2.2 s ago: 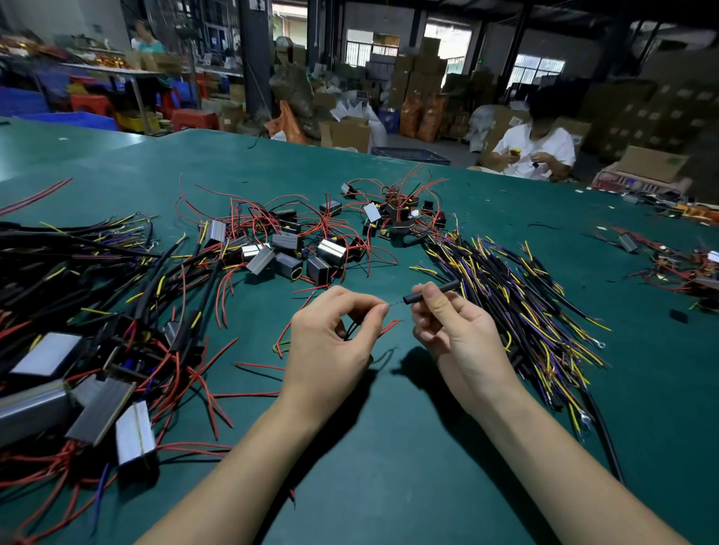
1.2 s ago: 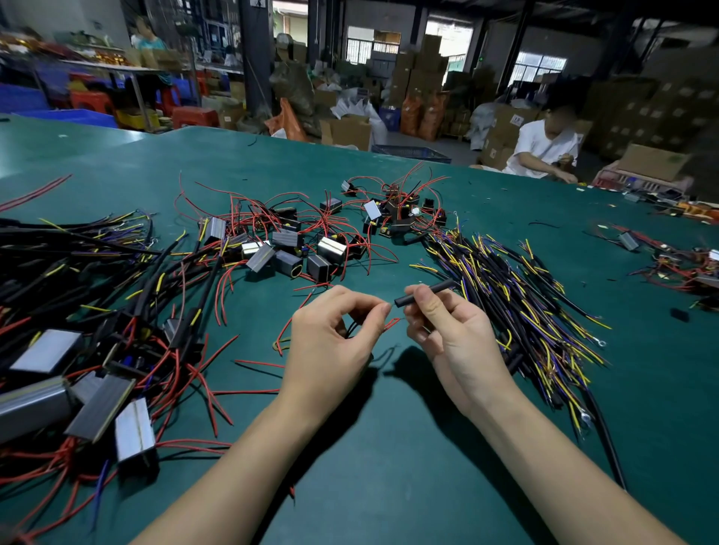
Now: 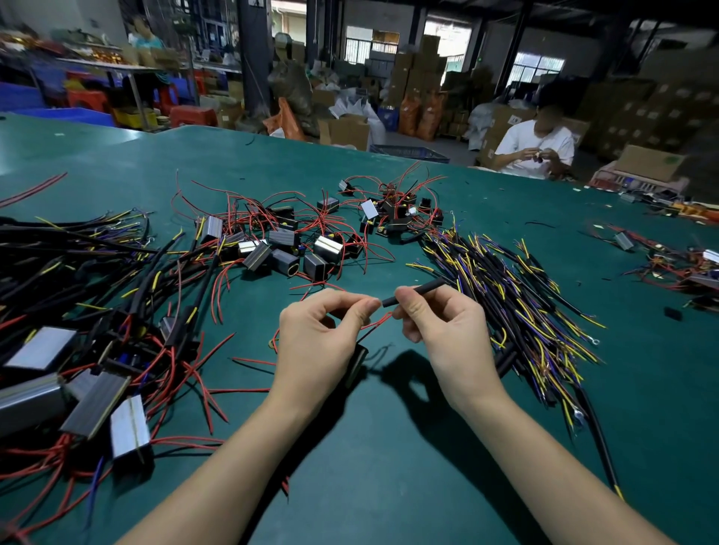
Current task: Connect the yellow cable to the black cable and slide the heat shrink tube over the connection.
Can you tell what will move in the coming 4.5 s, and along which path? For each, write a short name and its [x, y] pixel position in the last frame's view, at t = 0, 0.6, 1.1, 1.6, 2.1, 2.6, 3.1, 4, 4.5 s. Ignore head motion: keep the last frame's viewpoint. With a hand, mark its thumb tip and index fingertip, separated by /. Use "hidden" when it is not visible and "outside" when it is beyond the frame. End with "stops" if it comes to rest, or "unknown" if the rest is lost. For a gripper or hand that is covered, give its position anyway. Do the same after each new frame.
black heat shrink tube: [413, 292] [428, 288] [418, 305] [411, 308] [419, 301] [413, 318] [440, 286] [424, 291] [414, 299]
left hand: [375, 298]/[380, 303] [373, 294]/[378, 301] [375, 297]/[378, 308] [382, 299]/[382, 319] [383, 308]/[385, 309] [385, 311]/[385, 319] [370, 304]/[376, 309] [377, 303]/[379, 305] [384, 308]/[385, 303]
right hand: [398, 288]/[398, 303] [418, 279]/[410, 293] [386, 302]/[385, 294] [403, 296]/[401, 304] [396, 305]/[400, 307] [410, 298]/[409, 312] [436, 262]/[406, 280] [422, 276]/[410, 289] [409, 282]/[394, 298]

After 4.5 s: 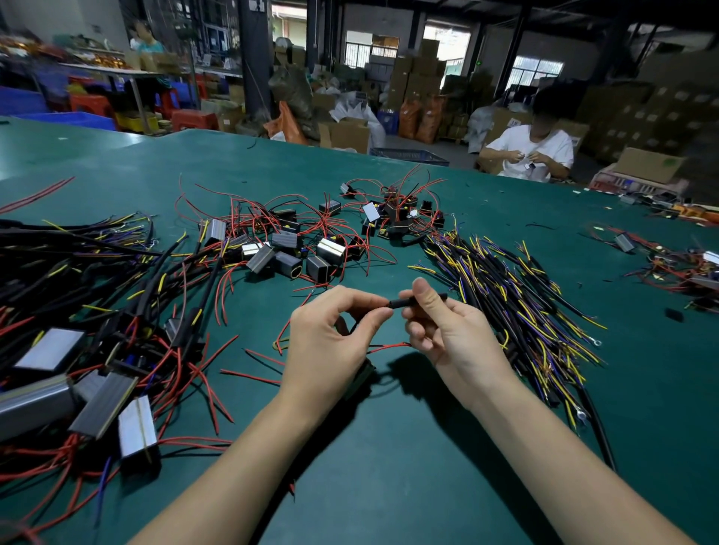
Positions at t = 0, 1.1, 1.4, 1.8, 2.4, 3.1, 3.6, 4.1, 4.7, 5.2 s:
small metal module with red and black wires: [362, 374] [352, 378] [364, 375] [369, 378] [366, 377] [388, 370] [378, 361] [380, 380] [386, 381] [385, 376]
black heat shrink tube: [417, 300] [417, 303] [404, 308] [394, 320] [393, 323] [386, 323] [385, 329] [371, 329] [382, 337] [379, 330]
black heat shrink tube: hidden hidden hidden hidden hidden [502, 368] hidden hidden [479, 305] [469, 306]
left hand: [387, 309]/[388, 304] [385, 327]/[378, 329] [379, 332]/[378, 334] [373, 354]/[371, 335] [394, 312]/[393, 314] [402, 315]/[394, 325] [418, 341]/[407, 324] [405, 321]/[410, 334] [412, 329]/[419, 338] [408, 319]/[416, 325]
right hand: [412, 283]/[397, 299] [402, 284]/[413, 319] [390, 291]/[402, 326] [375, 309]/[388, 333] [374, 340]/[376, 333] [422, 280]/[422, 288] [499, 355]/[478, 361] [509, 347]/[488, 355] [472, 303]/[467, 287] [468, 303]/[462, 294]

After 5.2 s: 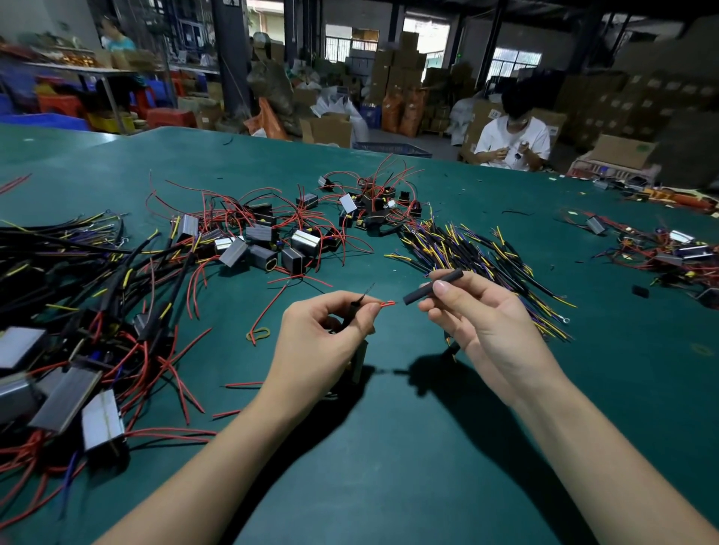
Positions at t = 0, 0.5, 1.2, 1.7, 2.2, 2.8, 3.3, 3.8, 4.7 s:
black heat shrink tube: [433, 287] [434, 288] [433, 288] [430, 289] [429, 291] [436, 325] [438, 309] [456, 298] [432, 296]
right hand: [436, 286]/[429, 277] [435, 286]/[430, 277] [433, 286]/[431, 278] [431, 288]/[430, 283] [434, 287]/[431, 286] [425, 318]/[412, 304] [401, 309]/[400, 311] [425, 289]/[417, 276] [448, 274]/[436, 285]

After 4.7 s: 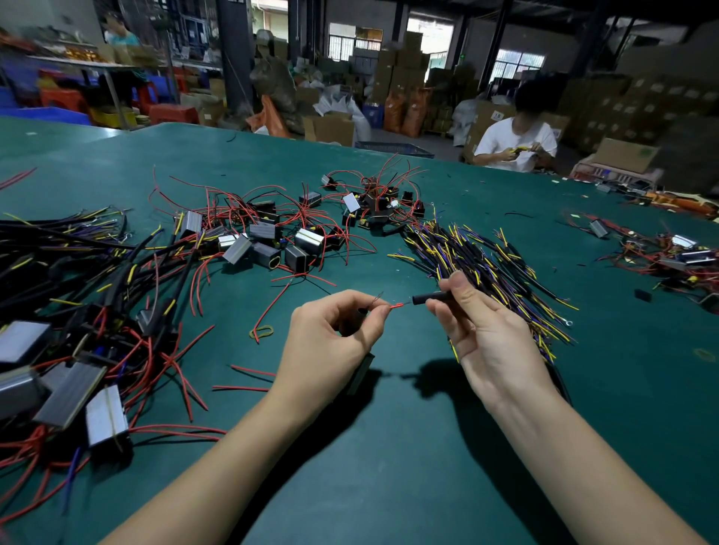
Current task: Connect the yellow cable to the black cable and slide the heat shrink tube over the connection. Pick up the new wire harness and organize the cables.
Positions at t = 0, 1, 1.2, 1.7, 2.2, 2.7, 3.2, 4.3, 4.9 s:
black heat shrink tube: [355, 320] [357, 323] [360, 330] [385, 326] [356, 315] [371, 313] [371, 321] [381, 320] [357, 321]
black heat shrink tube: [438, 297] [438, 302] [421, 308] [424, 311] [396, 329] [395, 320] [393, 326] [403, 328] [393, 330]
black sleeved cable with yellow and purple wires: hidden hidden hidden hidden hidden hidden [474, 297] [460, 286] [439, 354]
left hand: [386, 307]/[390, 317] [389, 311]/[393, 320] [394, 315]/[397, 321] [394, 341]/[384, 329] [369, 335]/[363, 335] [388, 332]/[397, 324] [385, 336]/[385, 336] [391, 324]/[400, 316] [393, 299]/[397, 297]
right hand: [454, 276]/[441, 286] [450, 278]/[441, 291] [439, 285]/[427, 300] [419, 289]/[420, 311] [372, 327]/[367, 331] [402, 317]/[400, 308] [454, 267]/[454, 277] [454, 287]/[459, 296] [461, 396]/[460, 381]

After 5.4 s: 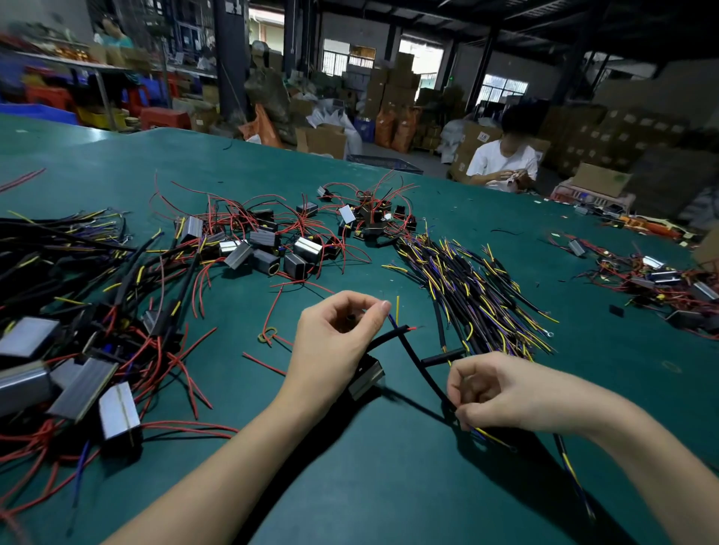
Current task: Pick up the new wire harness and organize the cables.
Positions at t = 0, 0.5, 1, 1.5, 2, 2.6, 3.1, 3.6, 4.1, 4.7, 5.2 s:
small metal module with red and black wires: [364, 378] [367, 380] [368, 380] [368, 381] [368, 381] [370, 388] [373, 392] [378, 380] [359, 394] [349, 396] [341, 397]
black heat shrink tube: [351, 323] [356, 325] [354, 323] [353, 323] [356, 325] [383, 338] hidden hidden hidden hidden hidden
black heat shrink tube: [388, 337] [392, 339] [393, 340] [393, 340] [395, 343] [411, 347] [392, 340] [393, 337] [391, 340] stops
black sleeved cable with yellow and purple wires: [425, 373] [423, 359] [432, 352] [444, 357] [474, 365] [527, 342] [490, 354] [484, 354] [477, 354] [475, 353] [459, 341]
left hand: [388, 304]/[387, 314] [387, 308]/[386, 317] [383, 308]/[382, 317] [383, 308]/[378, 317] [386, 312]/[383, 321] [414, 334]/[414, 335] [428, 341]/[430, 342] [426, 338]/[431, 342] [414, 340]/[421, 353] [413, 344]/[414, 341] [406, 332]/[409, 344]
right hand: [456, 422]/[454, 415] [390, 311]/[386, 312] [405, 288]/[400, 287] [401, 309]/[388, 309] [389, 317]/[392, 329] [472, 290]/[470, 297] [431, 343]/[432, 352] [432, 339]/[433, 345] [430, 347]/[430, 353] [419, 337]/[420, 345] [416, 328]/[417, 338]

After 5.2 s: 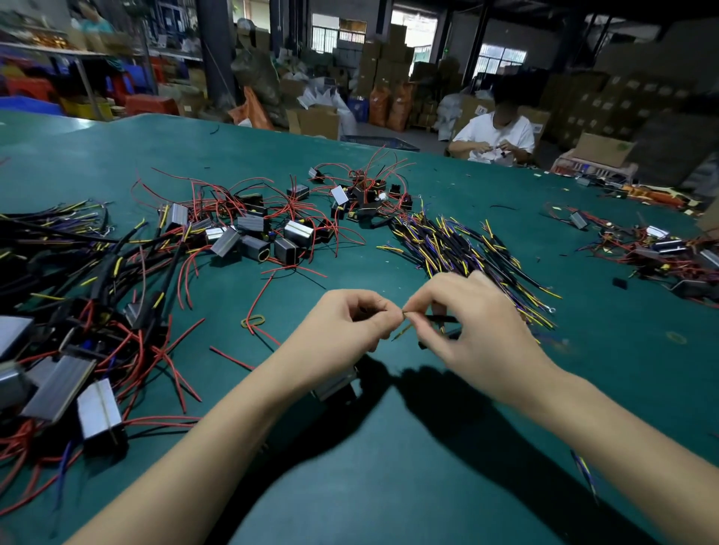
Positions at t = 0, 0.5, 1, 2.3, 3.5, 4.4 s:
small metal module with red and black wires: [335, 383] hidden hidden [311, 370] hidden [309, 361]
black heat shrink tube: [379, 323] [375, 321] [373, 320] [355, 326] [347, 319] [346, 326]
black sleeved cable with yellow and purple wires: [455, 320] [473, 364] [462, 333] [464, 310] [437, 332] [443, 332]
left hand: [401, 313]/[403, 326] [401, 318]/[404, 323] [399, 324]/[397, 316] [379, 316]/[378, 325] [384, 321]/[381, 321] [363, 298]/[362, 307]
right hand: [410, 310]/[412, 320] [407, 320]/[412, 327] [404, 311]/[407, 320] [398, 295]/[399, 309] [396, 308]/[384, 315] [394, 313]/[393, 309]

